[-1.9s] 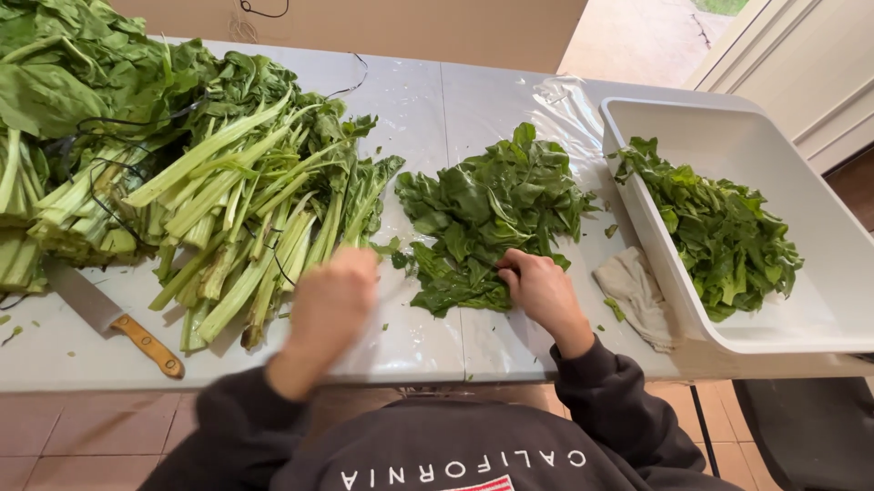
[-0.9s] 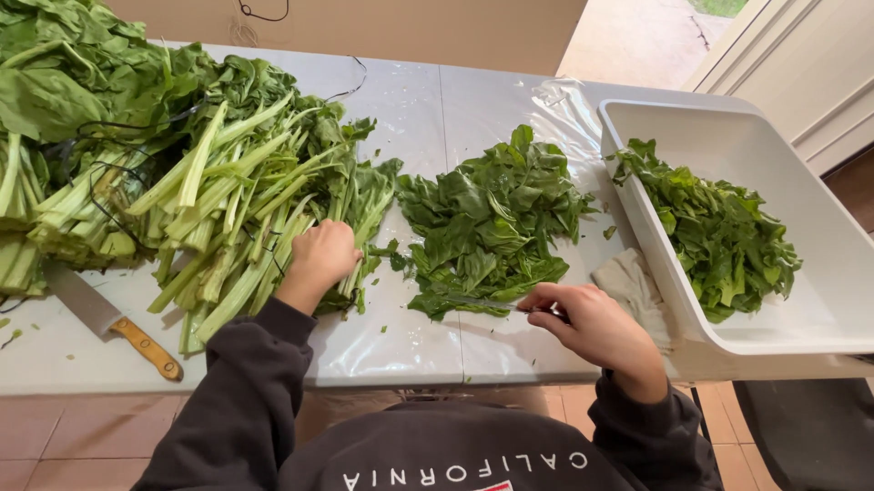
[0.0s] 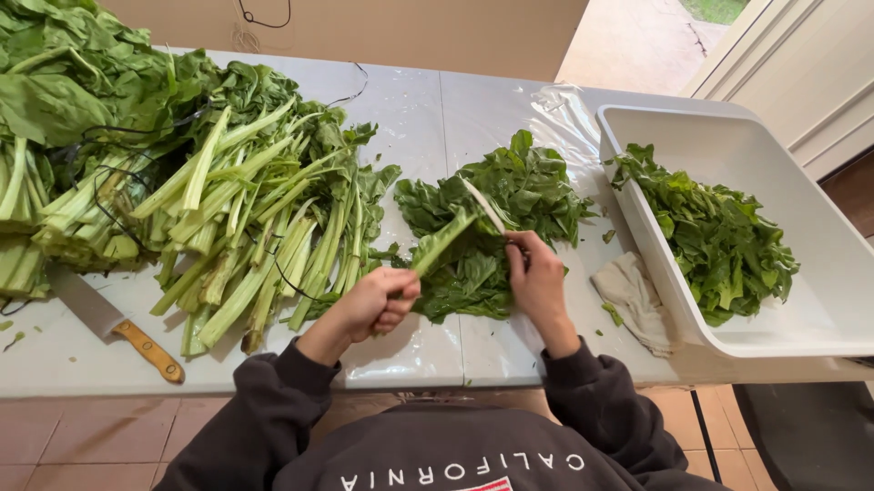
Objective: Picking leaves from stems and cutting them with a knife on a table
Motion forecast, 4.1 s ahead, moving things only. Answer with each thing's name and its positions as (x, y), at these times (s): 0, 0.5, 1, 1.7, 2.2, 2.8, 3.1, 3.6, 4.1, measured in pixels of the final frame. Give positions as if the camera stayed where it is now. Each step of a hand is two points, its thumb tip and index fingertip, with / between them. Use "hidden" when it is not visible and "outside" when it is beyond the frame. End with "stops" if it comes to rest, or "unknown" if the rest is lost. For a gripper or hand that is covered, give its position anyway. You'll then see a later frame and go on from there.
small dark-handled knife: (497, 222) (494, 257) (497, 254) (558, 288) (535, 317) (538, 311) (539, 309) (514, 252) (508, 187)
leafy chard stalk: (444, 243) (442, 265) (251, 183) hidden hidden hidden hidden hidden hidden
leafy chard stalk: hidden hidden hidden (355, 204) (350, 218) (342, 157) (332, 179) (393, 117) (448, 201)
left hand: (413, 272)/(404, 292) (415, 310)/(400, 326) (254, 201)/(245, 214) (354, 239)/(351, 245) (355, 199)/(348, 204) (343, 177)/(335, 167) (303, 193)/(282, 193) (379, 47)/(381, 68) (468, 146)/(472, 150)
right hand: (509, 248)/(505, 238) (505, 266)/(503, 263) (509, 262)/(505, 259) (584, 308)/(579, 303) (562, 326)/(556, 325) (565, 320)/(561, 320) (566, 319)/(563, 319) (548, 271)/(533, 249) (559, 187)/(515, 187)

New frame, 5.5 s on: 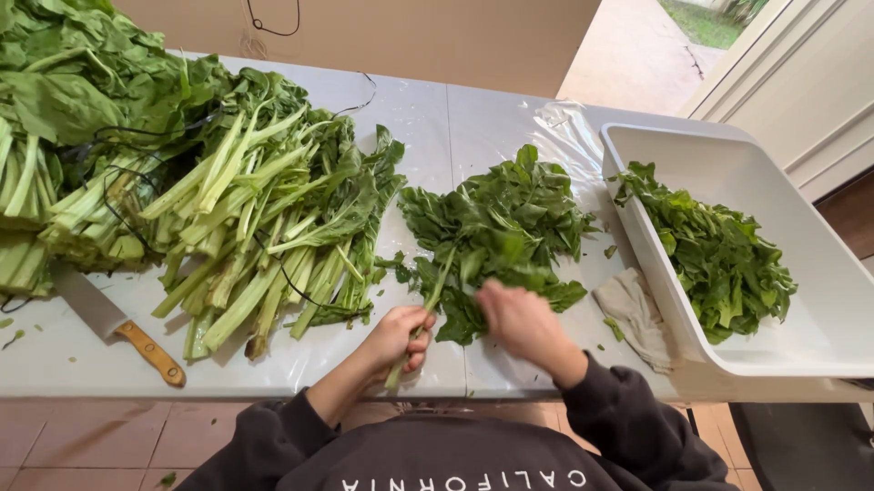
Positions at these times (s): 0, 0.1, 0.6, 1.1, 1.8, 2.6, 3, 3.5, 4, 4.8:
small dark-handled knife: (467, 290) (465, 294) (489, 256) hidden hidden (492, 277) (476, 301) (481, 299) (483, 284) (490, 286)
leafy chard stalk: (440, 284) (441, 286) (274, 175) hidden hidden hidden hidden hidden hidden hidden
leafy chard stalk: (335, 225) (335, 225) (335, 225) (338, 214) (363, 197) (447, 293) (441, 300) (320, 187) hidden hidden
thin leafy chard stalk: hidden hidden hidden hidden hidden hidden hidden hidden (368, 207) (413, 250)
left hand: (426, 310)/(428, 324) (431, 314)/(433, 333) (249, 209)/(246, 230) (302, 235)/(301, 246) (343, 224)/(346, 231) (435, 317)/(424, 335) (433, 327)/(415, 337) (307, 211)/(297, 220) (371, 256)/(372, 261) (445, 307)/(416, 299)
right hand: (477, 296)/(486, 310) (473, 303)/(487, 311) (502, 265)/(504, 280) (533, 248)/(532, 269) (531, 284)/(535, 308) (508, 297)/(518, 314) (489, 311)/(504, 326) (495, 304)/(507, 322) (503, 297)/(510, 316) (500, 290)/(500, 306)

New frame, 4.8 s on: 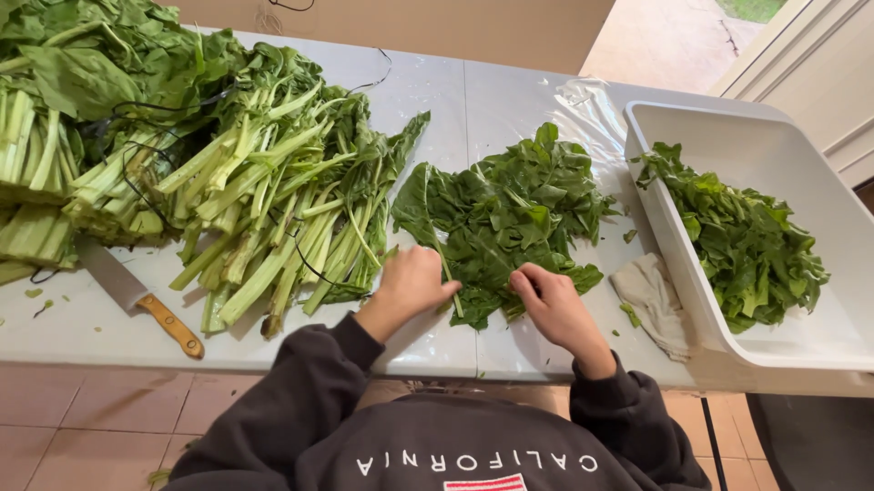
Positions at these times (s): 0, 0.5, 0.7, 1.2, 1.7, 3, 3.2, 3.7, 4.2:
small dark-handled knife: (503, 270) (510, 271) (522, 269) (466, 279) (512, 275) (522, 293) (529, 190) (533, 187) (516, 249)
thin leafy chard stalk: (426, 232) (421, 228) (404, 174) (486, 274) (460, 279) (504, 309) (329, 76) hidden hidden
small leafy chard stalk: hidden hidden hidden hidden hidden hidden hidden (365, 186) (428, 207)
left hand: (457, 291)/(428, 281) (425, 259)/(420, 256) (418, 231)/(425, 216) (461, 292)/(449, 304) (424, 302)/(422, 326) (441, 320)/(451, 337) (274, 156)/(277, 171) (367, 228)/(347, 223) (406, 207)/(418, 216)
right hand: (513, 275)/(512, 291) (520, 280)/(517, 298) (537, 270)/(529, 285) (487, 300)/(492, 307) (513, 278)/(525, 292) (514, 252)/(517, 287) (515, 216)/(538, 230) (537, 238)/(537, 198) (529, 268)/(517, 246)

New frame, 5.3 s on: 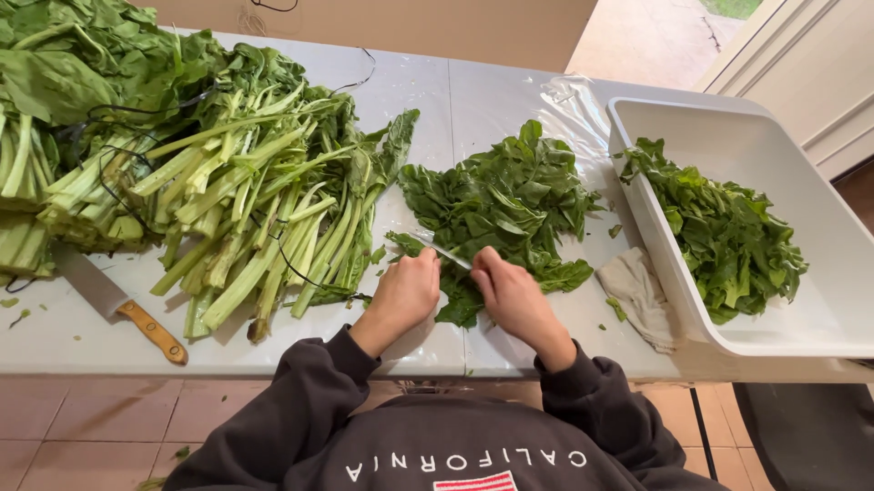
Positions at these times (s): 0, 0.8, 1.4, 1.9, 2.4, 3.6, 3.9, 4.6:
small dark-handled knife: (457, 261) (524, 237) (493, 250) (487, 251) (479, 260) (475, 285) (474, 291) (504, 261)
leafy chard stalk: hidden hidden (370, 216) (363, 217) (351, 204) (454, 265) (308, 182) hidden
small leafy chard stalk: hidden hidden hidden hidden hidden (353, 246) (353, 246) (369, 234)
left hand: (441, 264)/(433, 274) (279, 147)/(237, 109) (380, 238)/(373, 241) (375, 266)/(350, 261) (339, 223)/(333, 229) (435, 304)/(435, 306) (303, 192)/(308, 193) (344, 264)/(337, 255)
right hand: (470, 274)/(474, 273) (540, 246)/(532, 253) (516, 264)/(509, 266) (508, 265)/(504, 265) (497, 272)/(491, 275) (477, 290)/(486, 292) (485, 303)/(492, 300) (512, 272)/(521, 271)

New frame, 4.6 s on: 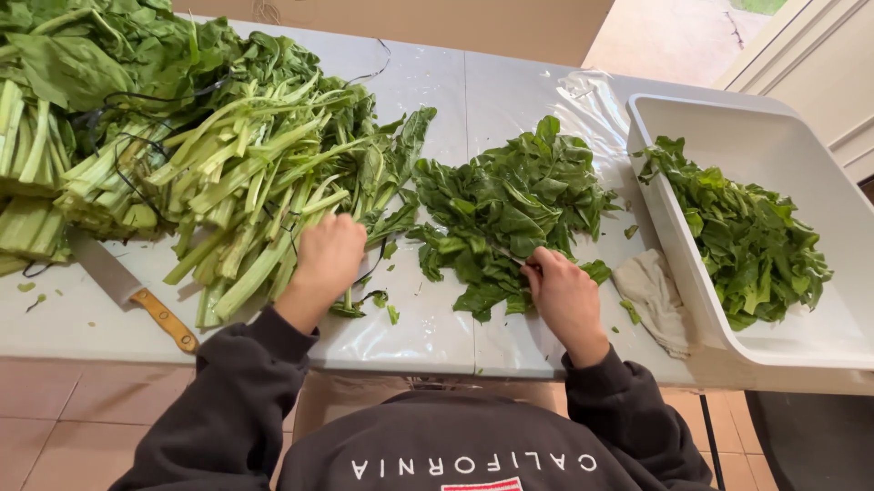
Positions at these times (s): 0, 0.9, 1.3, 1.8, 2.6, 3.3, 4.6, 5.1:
small dark-handled knife: (516, 259) (474, 247) (500, 252) (498, 274) (530, 190) (468, 264) (542, 204) (543, 196)
small leafy chard stalk: (380, 229) (470, 262) (458, 267) (468, 220) (450, 246) (450, 265) hidden hidden
leafy chard stalk: hidden hidden hidden hidden hidden hidden (378, 191) (485, 236)
left hand: (354, 258)/(346, 250) (459, 259)/(468, 265) (435, 285)/(443, 291) (440, 258)/(448, 265) (435, 251)/(436, 264) (452, 273)/(454, 274) (354, 214)/(357, 207) (478, 263)/(483, 278)
right hand: (523, 271)/(533, 270) (490, 268)/(500, 264) (499, 262)/(510, 264) (507, 258)/(488, 264) (511, 241)/(533, 202) (473, 267)/(507, 272) (560, 233)/(550, 208) (523, 269)/(524, 287)

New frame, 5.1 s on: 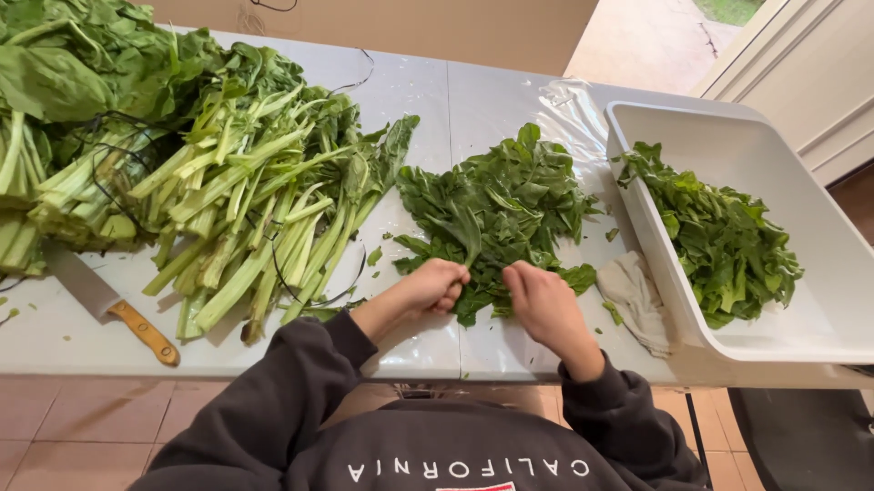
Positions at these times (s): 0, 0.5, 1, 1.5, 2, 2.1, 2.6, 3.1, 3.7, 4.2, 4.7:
small dark-handled knife: (523, 199) (524, 193) (525, 187) (536, 247) (545, 263) (545, 263) (499, 280) (496, 281) (456, 258) (471, 257) (510, 197)
leafy chard stalk: (467, 239) (467, 245) (94, 70) (100, 103) (100, 103) (100, 103) (100, 103) (100, 103) (100, 103) (100, 103) hidden
black tie string: (285, 286) (285, 286) (285, 286) (287, 315) (199, 92) (177, 144) (187, 191) (212, 332) stops
small dark leaf scrap: (324, 320) (324, 320) (324, 320) (324, 320) (324, 320) (324, 320) (324, 320) (344, 299) (434, 287) (460, 295) hidden
bunch of stripped green stems: (225, 160) (225, 160) (225, 160) (225, 160) (215, 161) (200, 154) (189, 152) (143, 164) stops
left hand: (462, 267)/(467, 281) (435, 263)/(441, 276) (243, 138)/(203, 108) (282, 291)/(279, 302) (191, 78)/(197, 96) (122, 49)/(131, 45) (170, 104)/(144, 76) (331, 309)/(338, 305) (435, 310)/(423, 287) (394, 324)/(398, 326) (371, 258)/(343, 240)
right hand: (505, 270)/(507, 289) (502, 287)/(513, 299) (547, 189)/(546, 234) (557, 257)/(541, 290) (570, 280)/(555, 312) (570, 282)/(555, 314) (523, 295)/(519, 327) (510, 305)/(516, 328) (427, 295)/(429, 277) (450, 304)/(451, 293) (518, 222)/(521, 195)

